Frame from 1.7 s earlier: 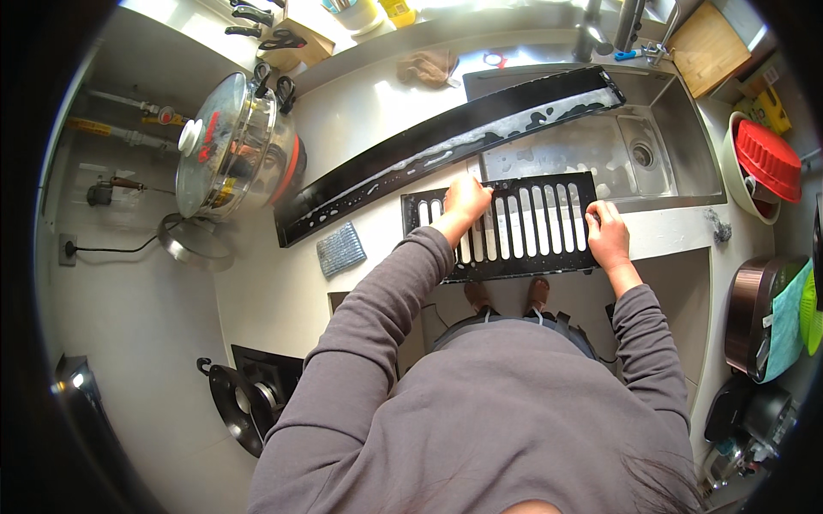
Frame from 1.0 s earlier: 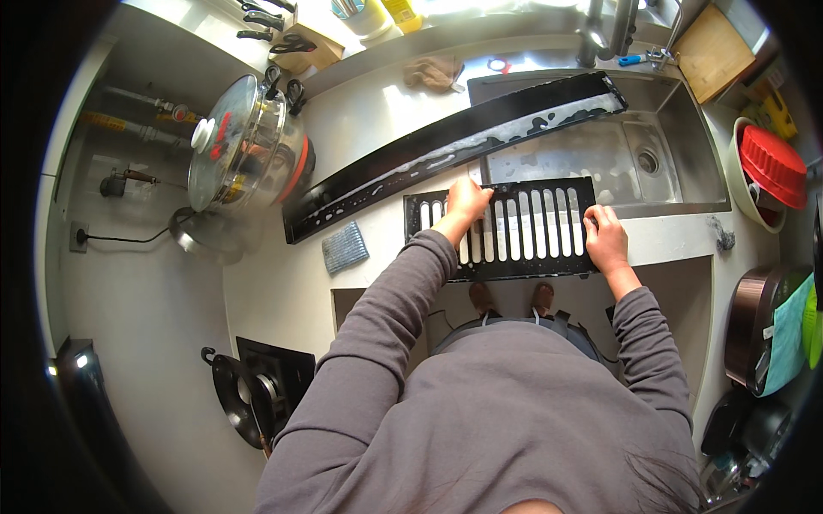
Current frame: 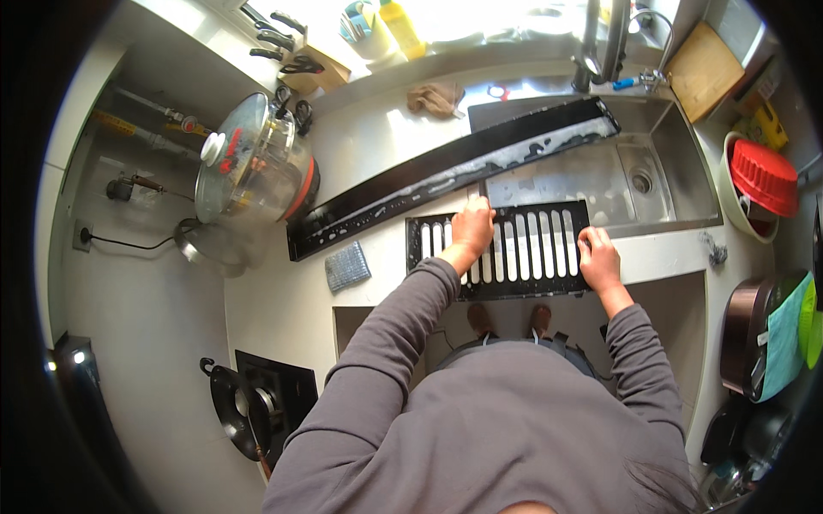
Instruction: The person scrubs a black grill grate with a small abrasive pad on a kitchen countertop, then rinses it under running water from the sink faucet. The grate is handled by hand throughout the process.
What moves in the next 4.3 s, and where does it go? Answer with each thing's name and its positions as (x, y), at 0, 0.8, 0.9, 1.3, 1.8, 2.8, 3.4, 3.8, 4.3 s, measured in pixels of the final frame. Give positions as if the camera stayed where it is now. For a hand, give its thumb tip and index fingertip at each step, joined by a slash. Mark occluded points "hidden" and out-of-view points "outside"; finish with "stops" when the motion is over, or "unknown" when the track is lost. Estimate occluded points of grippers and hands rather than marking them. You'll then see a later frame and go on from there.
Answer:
black slotted grill grate: (499, 249) (499, 251) (499, 252) (496, 253) (498, 253) (538, 216) (560, 187) stops
left hand: (492, 211)/(487, 212) (482, 218)/(486, 215) (485, 221)/(487, 217) (463, 229)/(480, 219) (453, 228)/(450, 227) (437, 226)/(432, 230) (468, 176)/(476, 181) (469, 170)/(477, 176) (483, 174)/(495, 184)
right hand: (582, 241)/(583, 239) (577, 242)/(580, 235) (569, 240)/(570, 232) (562, 210)/(555, 204) (577, 199)/(572, 199) (608, 158)/(605, 160) (633, 142)/(631, 144) (631, 151)/(629, 153) (595, 85)/(582, 66)

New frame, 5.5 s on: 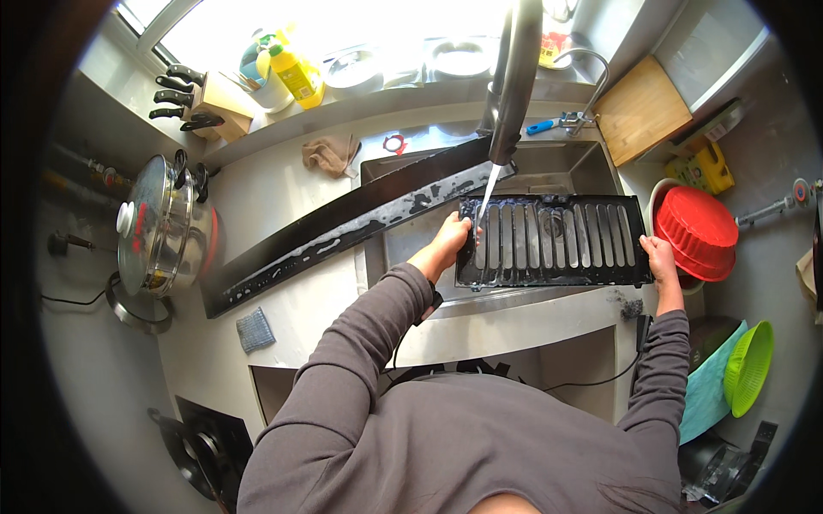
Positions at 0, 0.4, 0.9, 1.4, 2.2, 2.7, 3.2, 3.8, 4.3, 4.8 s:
black slotted grill grate: (552, 240) (563, 243) (548, 246) (508, 254) (451, 251) (417, 242) (387, 256) (406, 227) (466, 201) (489, 184)
left hand: (469, 220)/(475, 219) (477, 224)/(480, 217) (464, 234)/(468, 224) (421, 236)/(426, 236) (362, 245)/(367, 227) (328, 243)/(324, 222) (292, 254)/(290, 236) (312, 246)/(307, 234) (365, 214)/(364, 206) (399, 191)/(382, 174)
right hand: (641, 235)/(644, 252) (658, 238)/(657, 252) (643, 242)/(644, 253) (598, 254)/(599, 261) (546, 239)/(546, 237) (512, 230)/(513, 227) (481, 244)/(484, 242) (500, 212)/(503, 207) (561, 183)/(566, 185) (593, 159)/(592, 168)

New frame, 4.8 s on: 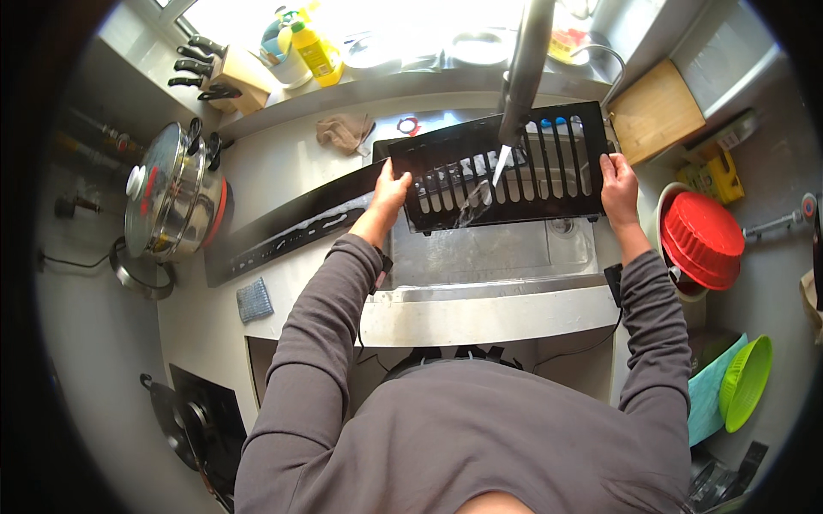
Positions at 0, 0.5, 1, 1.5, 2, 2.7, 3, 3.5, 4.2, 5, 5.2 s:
black slotted grill grate: (499, 171) (531, 172) (532, 181) (508, 189) (481, 183) (448, 199) (435, 209) (416, 233) (436, 258) (384, 256) (366, 254)
left hand: (409, 173)/(394, 155) (433, 200)/(422, 180) (432, 207)/(439, 200) (418, 202)/(424, 197) (398, 200)/(394, 190) (362, 222)/(359, 212) (347, 238)/(342, 227) (322, 269)/(321, 255) (346, 265)/(360, 259) (327, 285)/(325, 275) (316, 284)/(320, 275)
right hand: (603, 154)/(602, 163) (633, 166)/(628, 177) (633, 191)/(628, 201) (605, 209)/(604, 224) (567, 206)/(572, 214) (494, 128)/(492, 126) (486, 109)/(483, 110) (489, 195)/(491, 188) (509, 250)/(512, 243) (445, 213)/(445, 202) (429, 199)/(422, 189)

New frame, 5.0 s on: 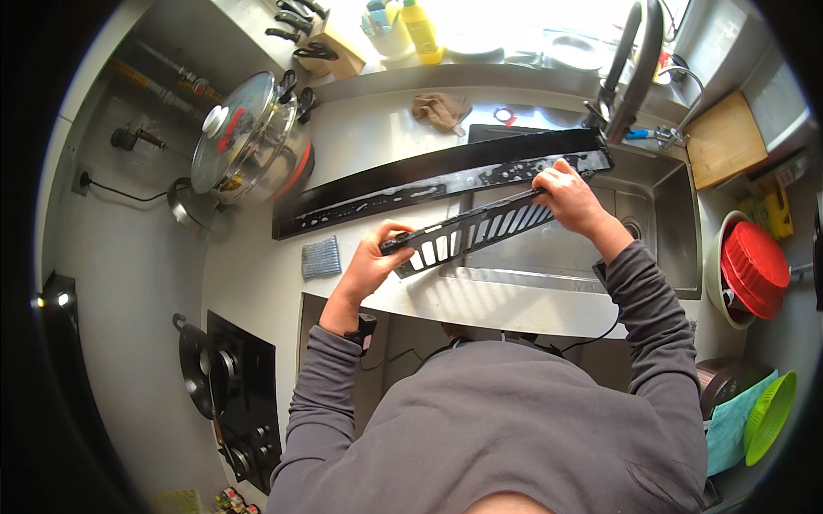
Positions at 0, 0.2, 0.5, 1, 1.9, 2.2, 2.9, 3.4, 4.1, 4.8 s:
black slotted grill grate: (476, 230) (460, 225) (452, 219) (450, 222) (458, 234) (463, 235) (477, 231) (458, 226) (451, 253) (452, 256)
small steel wool scrubbing pad: hidden hidden (462, 182) hidden hidden hidden hidden hidden hidden (522, 279)
left hand: (414, 249)/(413, 240) (403, 245)/(409, 238) (401, 241)/(406, 234) (398, 248)/(399, 244) (400, 253)/(398, 250) (396, 252)/(393, 251) (389, 259)/(384, 259) (367, 258)/(366, 251) (374, 301)/(395, 285) (415, 301)/(410, 265)
right hand: (538, 200)/(540, 189) (526, 184)/(522, 173) (443, 188)/(448, 162) (457, 190)/(446, 184) (525, 180)/(517, 173) (521, 192)/(511, 187) (594, 173)/(587, 170) (586, 176)/(573, 193) (541, 239)/(543, 248) (525, 285)/(520, 276)

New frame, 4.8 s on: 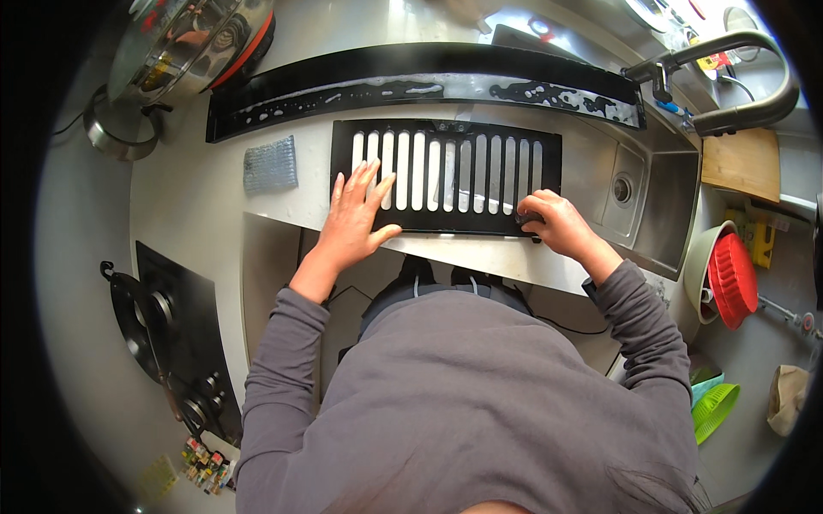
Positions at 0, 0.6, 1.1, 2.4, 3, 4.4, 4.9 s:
small steel wool scrubbing pad: (527, 220) (494, 237) (464, 227) (436, 220) (394, 213) (382, 198) (400, 151)
right hand: (529, 227)/(526, 216) (509, 248)/(501, 244) (478, 235)/(469, 228) (452, 229)/(441, 221) (407, 217)/(399, 211) (385, 190)/(386, 186) (400, 146)/(407, 143)

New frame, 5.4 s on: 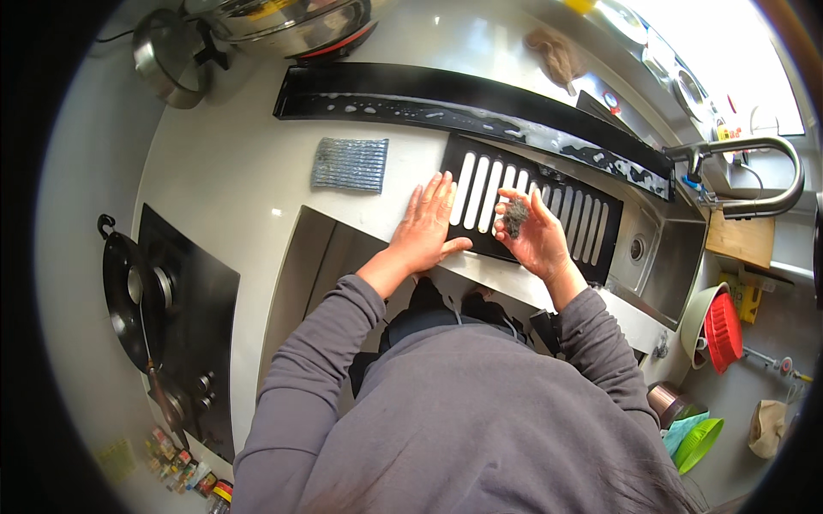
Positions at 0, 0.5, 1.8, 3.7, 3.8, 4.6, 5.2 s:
small steel wool scrubbing pad: (514, 217) (596, 255) (581, 269) (595, 261) (593, 261) (601, 273) (589, 269)
left hand: (468, 244)/(451, 184) (523, 261)/(534, 221) (531, 239)/(538, 204) (529, 234)/(531, 196) stops
right hand: (532, 192)/(501, 191) (590, 256)/(592, 248) (580, 268)/(578, 265) (597, 263)/(594, 262) (594, 264)/(591, 263) (607, 277)/(605, 270) (594, 272)/(593, 268)

